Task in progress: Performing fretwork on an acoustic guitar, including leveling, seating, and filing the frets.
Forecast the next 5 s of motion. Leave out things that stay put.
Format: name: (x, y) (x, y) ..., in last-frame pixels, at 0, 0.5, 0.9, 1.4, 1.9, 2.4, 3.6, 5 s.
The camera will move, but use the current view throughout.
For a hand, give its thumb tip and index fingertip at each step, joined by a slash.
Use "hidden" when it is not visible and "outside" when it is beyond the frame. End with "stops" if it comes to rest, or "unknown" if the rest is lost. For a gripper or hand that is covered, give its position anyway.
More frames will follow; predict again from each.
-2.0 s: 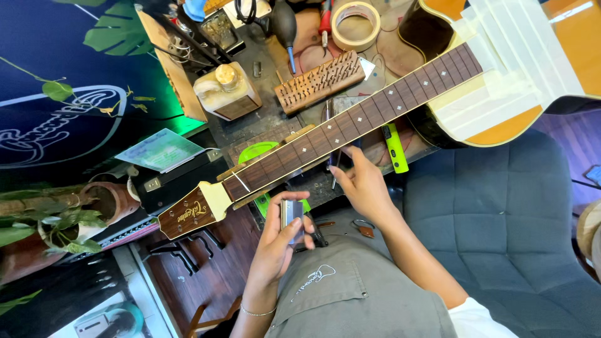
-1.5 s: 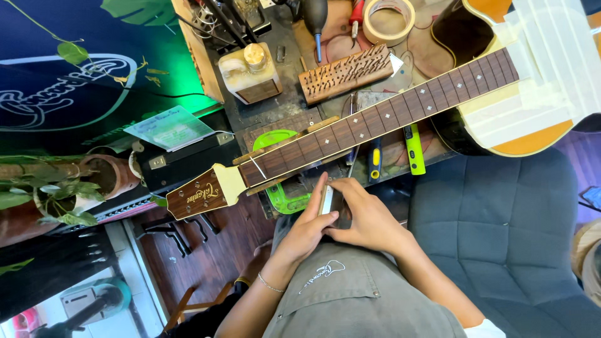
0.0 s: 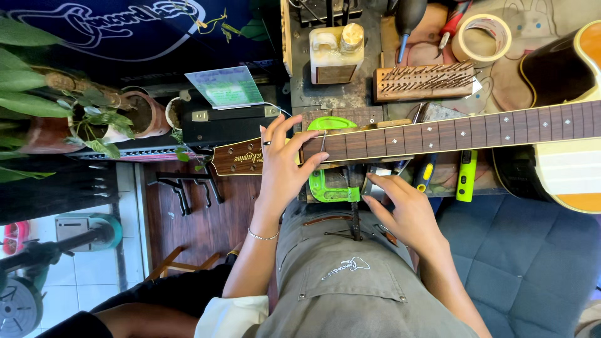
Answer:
silver fret wire: (323, 143) (323, 143) (320, 144) (326, 155) (313, 154) (328, 140) (323, 145) (321, 138)
left hand: (327, 155)/(318, 135) (328, 157)/(313, 127) (329, 154)/(311, 128) (314, 153)/(313, 150) (313, 153)/(315, 153) (310, 138)/(315, 117) (312, 160)/(312, 130) (313, 160)/(322, 141)
right hand: (369, 199)/(368, 176) (322, 167)/(318, 126) (321, 166)/(316, 131) (326, 177)/(318, 142) (307, 173)/(307, 135) (323, 157)/(331, 126) (324, 160)/(324, 128) (323, 156)/(322, 128)

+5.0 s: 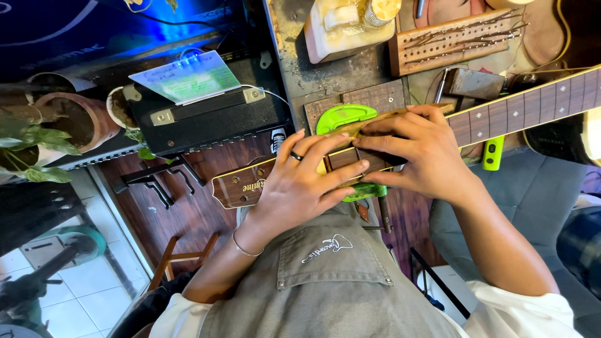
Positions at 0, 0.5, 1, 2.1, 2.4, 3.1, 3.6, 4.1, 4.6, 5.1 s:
hammer with black and yellow handle: (474, 84) (474, 84) (474, 84) (474, 84) (474, 84) (474, 84) (476, 148) (455, 234) (388, 212) (387, 213)
silver fret wire: (358, 156) (359, 157) hidden (359, 160) (359, 160) (363, 159) (368, 162) (361, 161) stops
left hand: (356, 188)/(365, 163) (354, 186)/(364, 168) (349, 186)/(356, 173) (363, 162)/(355, 141) (362, 157)/(354, 145) (365, 159)/(356, 146) (368, 163)/(359, 150) (361, 154)/(355, 144) (359, 152)/(354, 147) (356, 149)/(350, 148)
right hand: (362, 174)/(357, 142) (366, 173)/(360, 145) (370, 158)/(363, 151) (361, 182)/(372, 172) (360, 177)/(372, 172) (365, 187)/(375, 174) (452, 147)/(470, 145) (419, 256)/(412, 253) (373, 251)/(398, 227) (379, 251)/(384, 229)

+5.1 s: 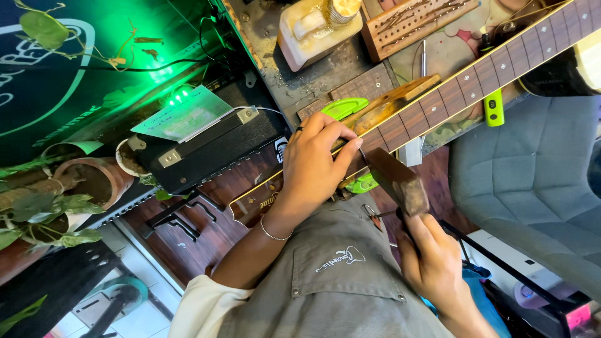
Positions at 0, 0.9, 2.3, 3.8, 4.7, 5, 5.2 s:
small steel block: (410, 152) (410, 152) (410, 152) (410, 152) (439, 174) (375, 200) (369, 182)
hammer with black and yellow handle: (402, 195) (383, 165) (384, 167) (474, 178) (492, 159) (498, 154) (492, 152)
silver fret wire: (362, 155) hidden hidden (351, 149) stops
left hand: (356, 141)/(351, 141) (375, 172)/(335, 131) (352, 170)/(343, 129) (402, 181)/(403, 166) (453, 195)/(433, 152) (407, 227)/(350, 180) (397, 201)/(356, 160)
right hand: (405, 233)/(404, 211) (390, 206)/(390, 176) (394, 205)/(389, 180) (442, 193)/(445, 191) (465, 178)/(468, 166) (468, 173)/(471, 160) (462, 173)/(466, 160)

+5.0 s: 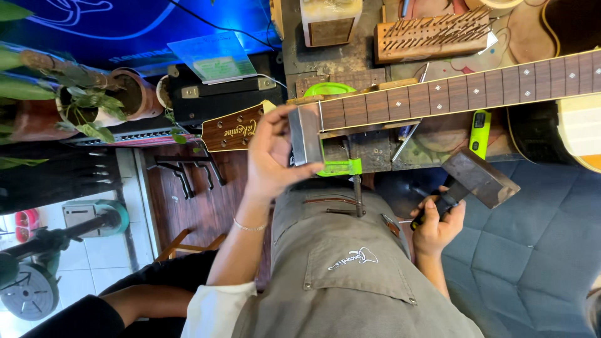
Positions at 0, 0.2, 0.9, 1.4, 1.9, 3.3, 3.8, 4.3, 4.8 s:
small steel block: (305, 135) (305, 115) (313, 115) (314, 113) (315, 115) (320, 112) (324, 112) stops
hammer with black and yellow handle: (465, 188) (458, 182) (470, 178) (496, 130) (352, 94) (351, 138) (378, 186) (352, 110) (348, 137)
left hand: (322, 171)/(291, 109) (325, 148)/(299, 86) (329, 142)/(308, 87) (331, 141)/(316, 88) (331, 139)/(314, 83) (325, 143)/(312, 81) (327, 145)/(316, 81) stops
right hand: (432, 200)/(441, 190) (425, 195)/(434, 186) (434, 193)/(443, 183) (447, 184)/(463, 163) (388, 146)/(381, 100) (354, 203)/(371, 164) (370, 233)/(388, 214) (347, 176)/(367, 138) (357, 194)/(362, 161)

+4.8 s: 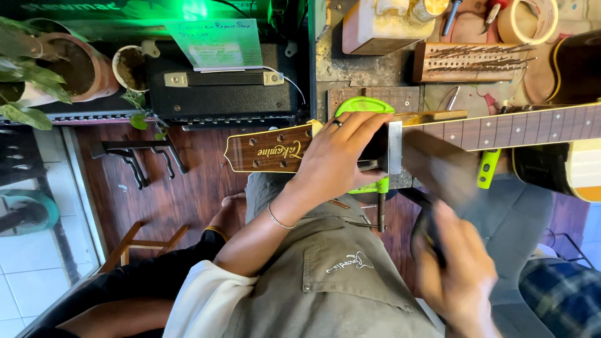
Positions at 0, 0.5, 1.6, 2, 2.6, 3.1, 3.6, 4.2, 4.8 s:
small steel block: (393, 147) (364, 154) (441, 229) (462, 229) (450, 198) (450, 186) (445, 186) stops
hammer with black and yellow handle: (434, 188) (455, 221) (445, 167) stops
left hand: (381, 181)/(388, 117) (382, 182)/(367, 122) (451, 265)/(442, 206) (474, 269)/(461, 198) (386, 141)/(390, 132) (376, 123)/(373, 124) (382, 125)/(380, 121) (382, 130)/(381, 122) (380, 131)/(379, 124)
right hand: (427, 238)/(440, 209) (431, 251)/(463, 238) (429, 262)/(448, 202) (435, 259)/(454, 199) (424, 210)/(455, 178) (424, 198)/(457, 167) (420, 202)/(451, 169) (418, 200)/(451, 167) (420, 196)/(453, 166)

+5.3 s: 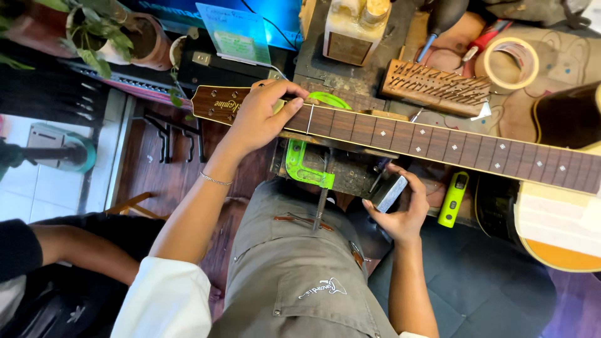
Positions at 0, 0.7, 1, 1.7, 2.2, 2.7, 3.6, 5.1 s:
small steel block: (389, 192) (388, 217) (361, 199) (324, 125) (317, 117) (314, 118) (310, 124) (320, 130)
hammer with black and yellow handle: (403, 189) (403, 189) (403, 189) (403, 189) hidden hidden (408, 201) (347, 163)
left hand: (302, 102)/(305, 97) (300, 140)/(312, 102) (308, 143)/(323, 107) (306, 142)/(315, 104) (301, 139)/(312, 103) (298, 152)/(313, 81) (313, 157)/(327, 96) (313, 160)/(325, 97)
right hand: (365, 199)/(404, 175) (358, 232)/(401, 191) (329, 212)/(375, 169) (301, 143)/(331, 94) (297, 141)/(320, 86) (294, 142)/(318, 86) (385, 198)/(414, 200) (296, 206)/(331, 173)

